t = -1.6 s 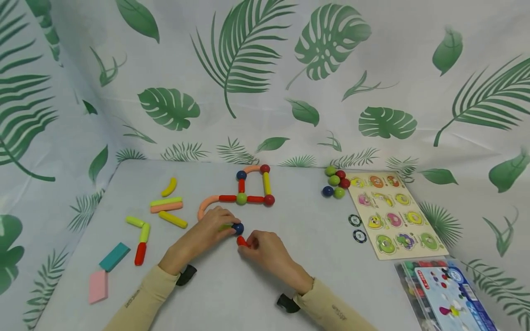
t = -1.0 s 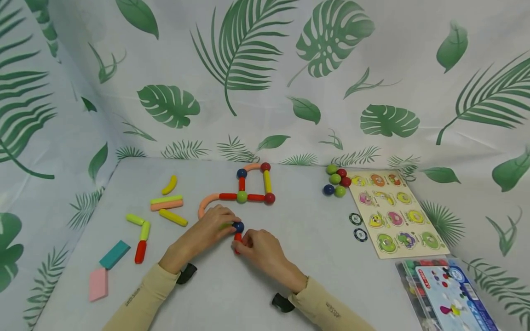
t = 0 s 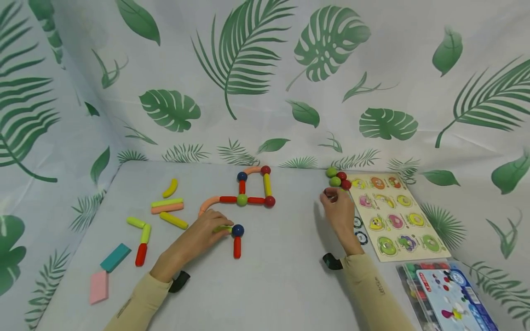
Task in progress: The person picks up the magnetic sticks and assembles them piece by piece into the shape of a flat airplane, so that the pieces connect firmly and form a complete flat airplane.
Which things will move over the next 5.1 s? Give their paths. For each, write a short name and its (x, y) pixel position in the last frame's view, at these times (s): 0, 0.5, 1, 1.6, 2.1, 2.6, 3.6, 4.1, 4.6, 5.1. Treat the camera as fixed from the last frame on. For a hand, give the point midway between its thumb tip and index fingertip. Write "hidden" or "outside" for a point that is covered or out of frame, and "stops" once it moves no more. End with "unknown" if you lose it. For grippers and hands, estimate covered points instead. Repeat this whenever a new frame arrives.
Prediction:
green magnetic ball: (340, 193) (340, 193) (342, 194) (307, 217) (272, 240) (250, 260) (244, 264) (239, 262) (234, 263) (234, 263)
left hand: (240, 230) (236, 233) (238, 233) (246, 243) (249, 243) (249, 243) (251, 242) (250, 242) (242, 241) (240, 242)
right hand: (332, 192) (348, 190) (350, 194) (315, 215) (280, 238) (259, 259) (253, 263) stops

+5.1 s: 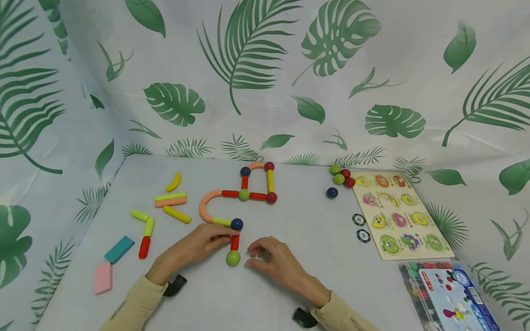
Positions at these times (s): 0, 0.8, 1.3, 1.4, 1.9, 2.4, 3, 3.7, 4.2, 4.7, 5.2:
curved yellow magnetic stick: (175, 183) (175, 183) (176, 182) (177, 182) (219, 193) (267, 238) (266, 244) (264, 243) (264, 257) (256, 269) (253, 268)
left hand: (243, 237) (205, 195) (184, 185) (184, 185) (228, 198) (273, 240) (265, 235) (245, 252) (247, 258) (248, 256) unknown
right hand: (257, 256) (264, 251) (269, 248) (271, 248) (276, 244) (285, 243) (285, 240) (273, 243) (272, 258) (265, 269) (261, 270)

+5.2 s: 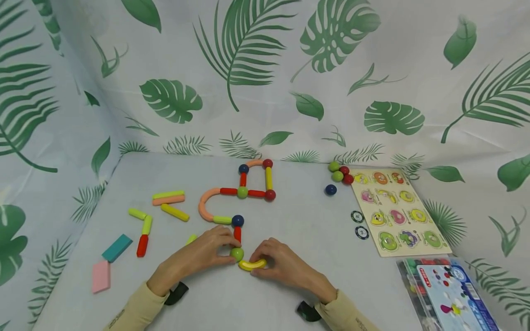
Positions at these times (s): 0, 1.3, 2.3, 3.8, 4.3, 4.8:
blue magnetic ball: (330, 189) (330, 189) (332, 189) (277, 245) (272, 252) (271, 254)
right hand: (260, 267) (287, 234) (337, 187) (282, 244) (277, 253) (277, 254)

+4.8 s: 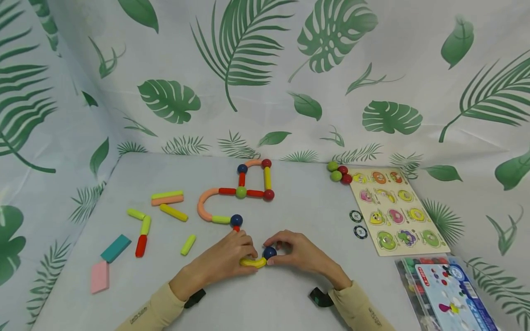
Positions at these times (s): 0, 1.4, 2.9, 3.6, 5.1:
long yellow magnetic stick: (173, 212) (173, 212) (206, 210) (269, 232) (271, 226)
left hand: (265, 265) (162, 214) (217, 214) (277, 233) (275, 254)
right hand: (275, 254) (278, 248) (280, 249) (292, 238) (278, 226)

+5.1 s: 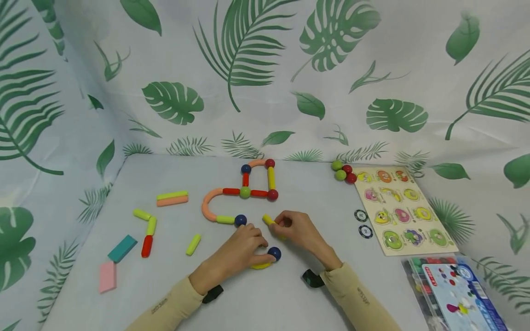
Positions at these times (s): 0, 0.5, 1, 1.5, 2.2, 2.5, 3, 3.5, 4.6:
long yellow magnetic stick: (275, 226) (273, 229) (275, 235) stops
red magnetic ball: (351, 178) (351, 178) (351, 178) (351, 178) (351, 178) (351, 178) (341, 185) (309, 203) (281, 215)
left hand: (279, 254) (282, 256) (283, 260) (282, 261) (282, 255) (281, 255) (279, 249) (281, 245) (287, 242)
right hand: (282, 226) (282, 227) (284, 233) (293, 227) (358, 179) (361, 177) (349, 183) (318, 201) (289, 214)

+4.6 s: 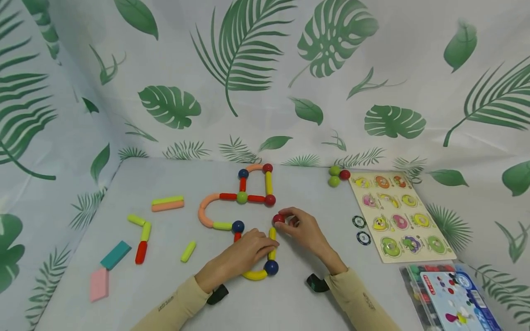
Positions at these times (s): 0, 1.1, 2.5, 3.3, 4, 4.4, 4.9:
short lime magnetic stick: (188, 252) (188, 252) (190, 248) (251, 223) (259, 223) (255, 226) (255, 226)
left hand: (284, 248) (283, 248) (204, 249) (265, 225) (271, 224) (261, 226) (255, 227)

